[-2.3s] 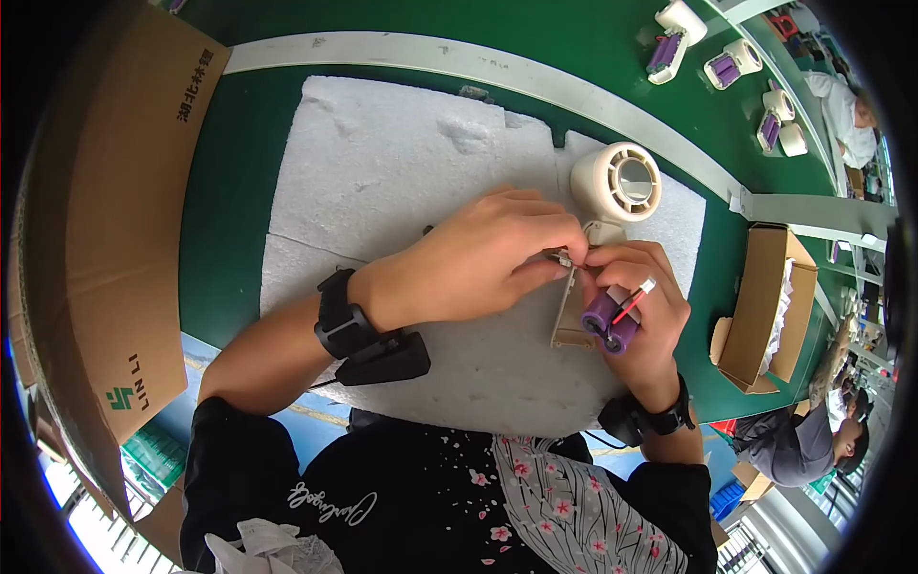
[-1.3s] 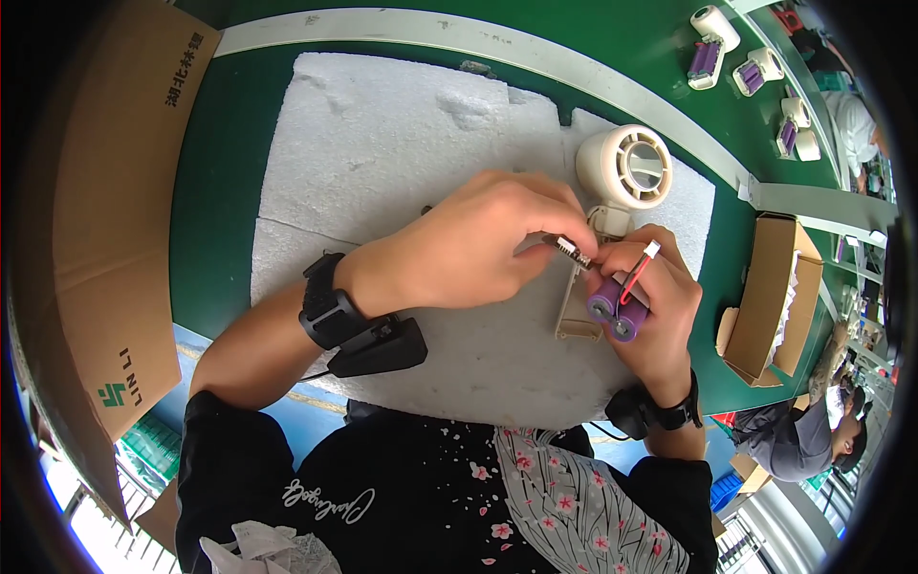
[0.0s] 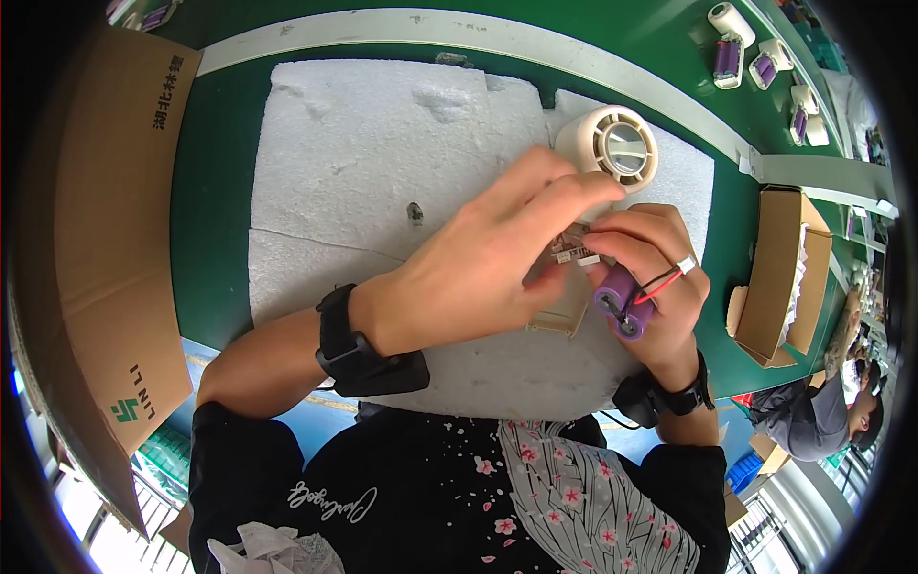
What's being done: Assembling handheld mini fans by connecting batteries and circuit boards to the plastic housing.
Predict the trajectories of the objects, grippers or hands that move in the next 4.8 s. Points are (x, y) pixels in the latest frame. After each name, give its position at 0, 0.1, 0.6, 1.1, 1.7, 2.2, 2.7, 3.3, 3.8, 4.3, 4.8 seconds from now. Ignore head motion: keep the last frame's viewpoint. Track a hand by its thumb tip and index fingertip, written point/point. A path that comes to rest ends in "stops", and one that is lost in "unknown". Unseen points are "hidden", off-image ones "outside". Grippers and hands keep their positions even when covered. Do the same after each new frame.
cream mini fan housing with circuit board: (591, 212) (588, 211) (590, 207) (587, 207) (587, 210) (589, 211) (591, 216) (580, 190) stops
purple two-cell battery pack: (624, 301) (623, 297) (631, 277) (626, 273) (638, 258) (646, 251) (679, 263) (661, 273) (628, 277) stops
left hand: (551, 254)/(617, 190) (547, 245)/(610, 181) (549, 242)/(621, 190) (548, 243)/(618, 189) (551, 241)/(615, 191) (564, 237)/(604, 226) (555, 251)/(605, 239) (558, 231)/(594, 203) (550, 226)/(599, 206) stops
right hand: (586, 257)/(595, 233) (584, 259)/(592, 237) (595, 258)/(604, 230) (597, 251)/(604, 227) (600, 238)/(617, 220) (600, 240)/(624, 218) (662, 243)/(659, 219) (601, 256)/(608, 247) (585, 252)/(585, 241) (586, 259)/(584, 250) (588, 261)/(585, 254)

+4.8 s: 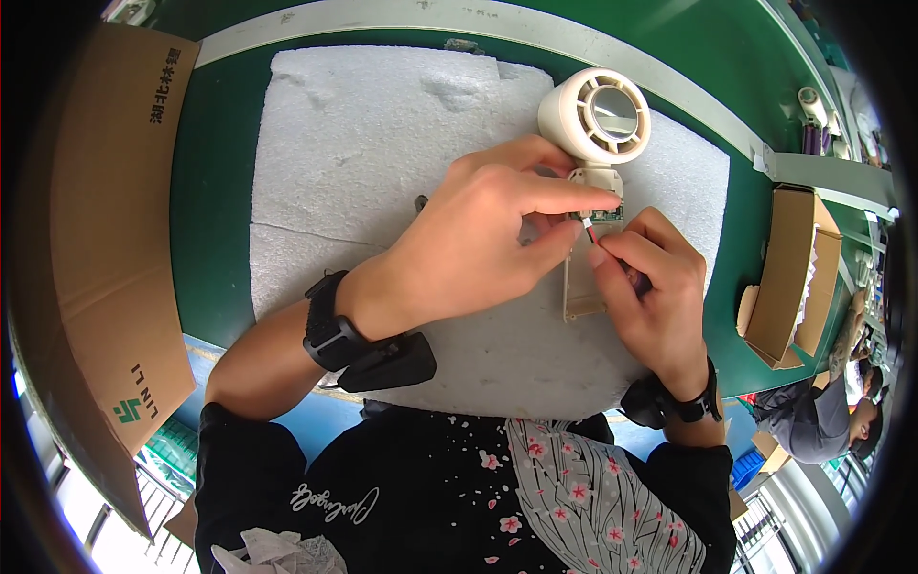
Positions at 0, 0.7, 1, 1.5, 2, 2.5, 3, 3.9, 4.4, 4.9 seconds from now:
cream mini fan housing with circuit board: (595, 184) (596, 186) (596, 189) (596, 195) (594, 208) (589, 184) (577, 174) (590, 172) (592, 172) hidden
purple two-cell battery pack: (637, 278) (635, 275) (646, 274) (643, 258) (633, 264) (633, 269) (639, 237) (631, 231) stops
left hand: (563, 228)/(616, 203) (561, 226)/(613, 203) (563, 229)/(613, 207) (562, 239)/(616, 219) (559, 250)/(608, 233) (553, 227)/(610, 204) (545, 212)/(590, 182) (562, 202)/(601, 183) (569, 201)/(607, 179) unknown
right hand: (599, 257)/(597, 250) (587, 251)/(592, 249) (594, 254)/(610, 236) (596, 249)/(614, 201) (590, 253)/(608, 214) (600, 290)/(613, 202) (651, 238)/(652, 202) (652, 249)/(651, 230) (650, 250)/(658, 234) (654, 248)/(659, 235)

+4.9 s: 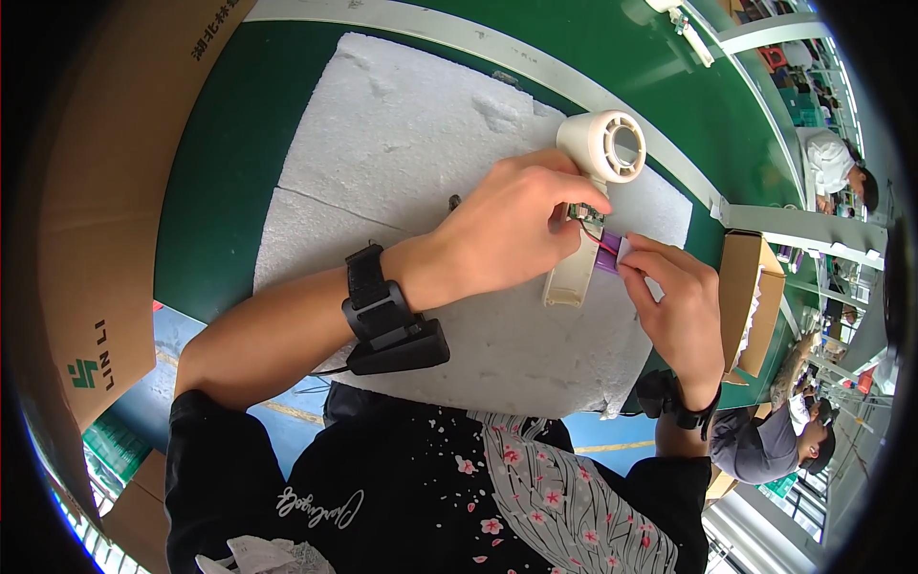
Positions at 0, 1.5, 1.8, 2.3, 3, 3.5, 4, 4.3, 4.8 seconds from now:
cream mini fan housing with circuit board: hidden (594, 211) (583, 206) (586, 204) (575, 201) (576, 205) stops
purple two-cell battery pack: (614, 253) (623, 262) (623, 262) (623, 262) (604, 309) (617, 315) (567, 290) (563, 288) (559, 285)
cream mini fan housing with circuit board: (684, 27) (713, 55) (706, 67) (705, 232) stops
right hand: (628, 271)/(634, 260) (722, 97)/(734, 82) (702, 103)/(707, 100) (692, 295)/(699, 299) (597, 334)/(577, 246) (619, 378)/(596, 253) (553, 330)/(579, 250) (558, 337)/(575, 269) (554, 331)/(574, 294)

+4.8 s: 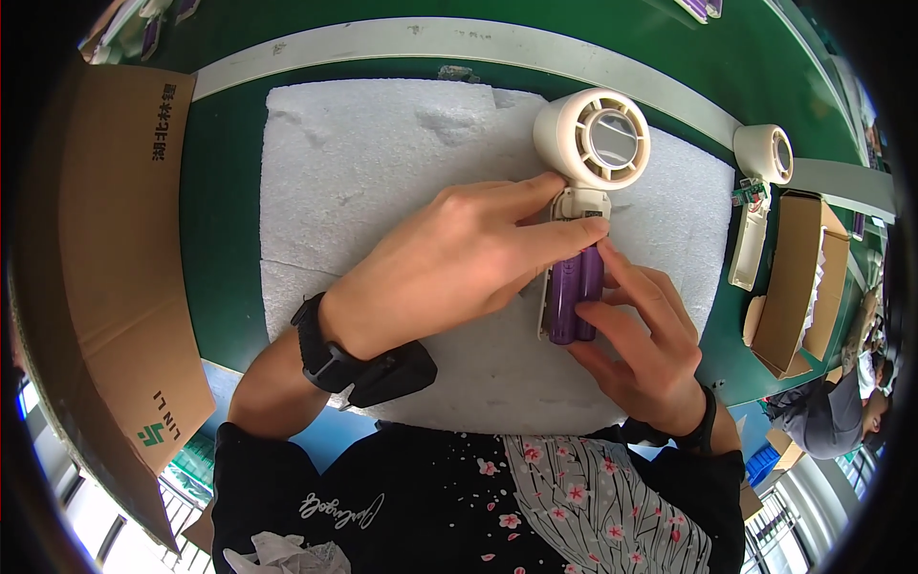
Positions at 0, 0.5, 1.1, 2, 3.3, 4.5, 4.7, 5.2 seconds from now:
cream mini fan housing with circuit board: (582, 205) (587, 202) (593, 175) outside outside stops
purple two-cell battery pack: (575, 294) (573, 287) (579, 257) hidden (752, 28) stops
left hand: (548, 249)/(593, 223) (557, 282)/(603, 223) (566, 274)/(603, 205) (576, 176)/(581, 157) (605, 179)/(613, 173) (151, 381)/(130, 326) (151, 369)/(133, 317) (146, 360)/(135, 319)
right hand: (578, 342)/(589, 308) (566, 330)/(589, 246) (569, 313)/(582, 234) outside (757, 24)/outside (631, 253)/(624, 204) (629, 259)/(621, 213) (626, 266)/(620, 218)

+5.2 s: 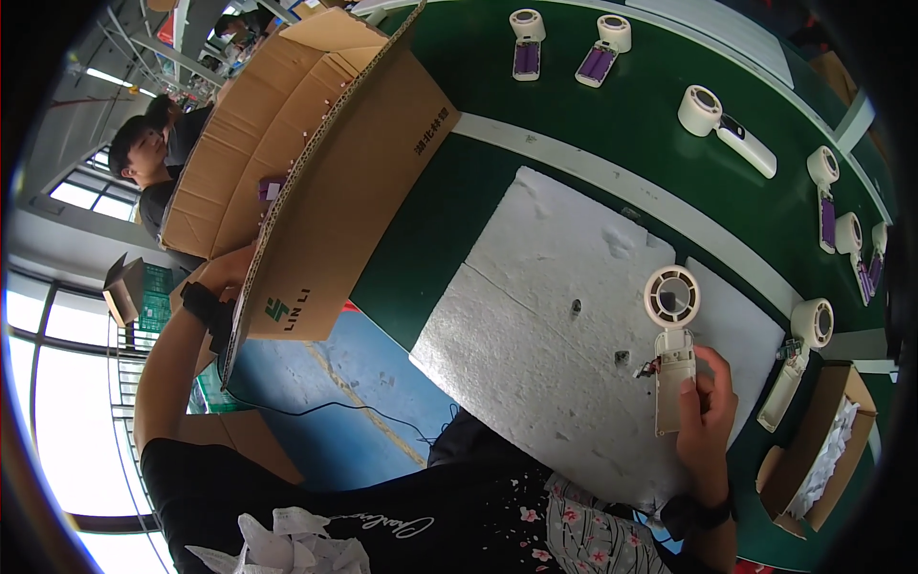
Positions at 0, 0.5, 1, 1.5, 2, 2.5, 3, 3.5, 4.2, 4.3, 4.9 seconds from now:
bunch of purple battery packs: hidden hidden hidden hidden hidden hidden hidden (193, 210) (451, 246) (462, 222) (469, 214)
purple two-cell battery pack: hidden hidden hidden hidden hidden hidden hidden (183, 218) (432, 269) (450, 224) (467, 226)
left hand: (284, 270)/(294, 239) (268, 269)/(280, 248) (254, 268)/(267, 254) (248, 257)/(260, 252) (244, 258)/(257, 254) (232, 257)/(243, 249) (243, 257)/(249, 243) (176, 219)/(188, 201) (479, 293)/(456, 256) (485, 248)/(469, 231) (488, 239)/(476, 170)

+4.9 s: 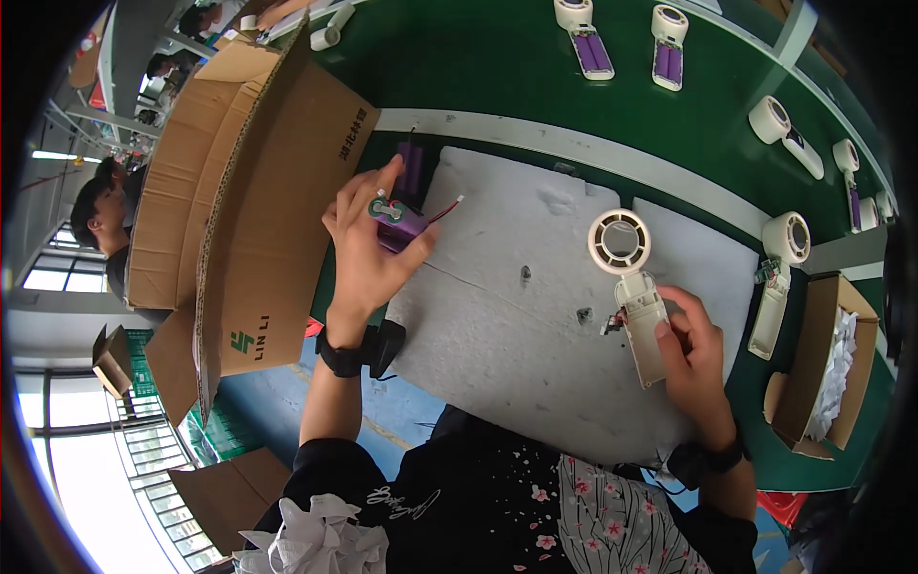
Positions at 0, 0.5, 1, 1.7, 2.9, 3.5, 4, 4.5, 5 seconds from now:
cream mini fan housing with circuit board: (634, 291) (638, 288) (643, 286) (654, 288) (646, 285) stops
purple two-cell battery pack: (400, 221) (459, 205) (605, 312) (681, 326) (710, 326) (685, 348) stops
left hand: (424, 228)/(397, 164) (484, 221)/(462, 199) (582, 331)/(610, 308) (627, 331)/(646, 284) (622, 326)/(631, 316) (625, 325)/(633, 312) (617, 325)/(636, 312) (613, 319)/(640, 289) (613, 328)/(633, 295)
right hand: (664, 325)/(659, 290) (653, 334)/(655, 300) (666, 365)/(651, 340) (643, 319)/(662, 307) (668, 317)/(696, 286) (637, 352)/(658, 336) (641, 334)/(644, 314) stops

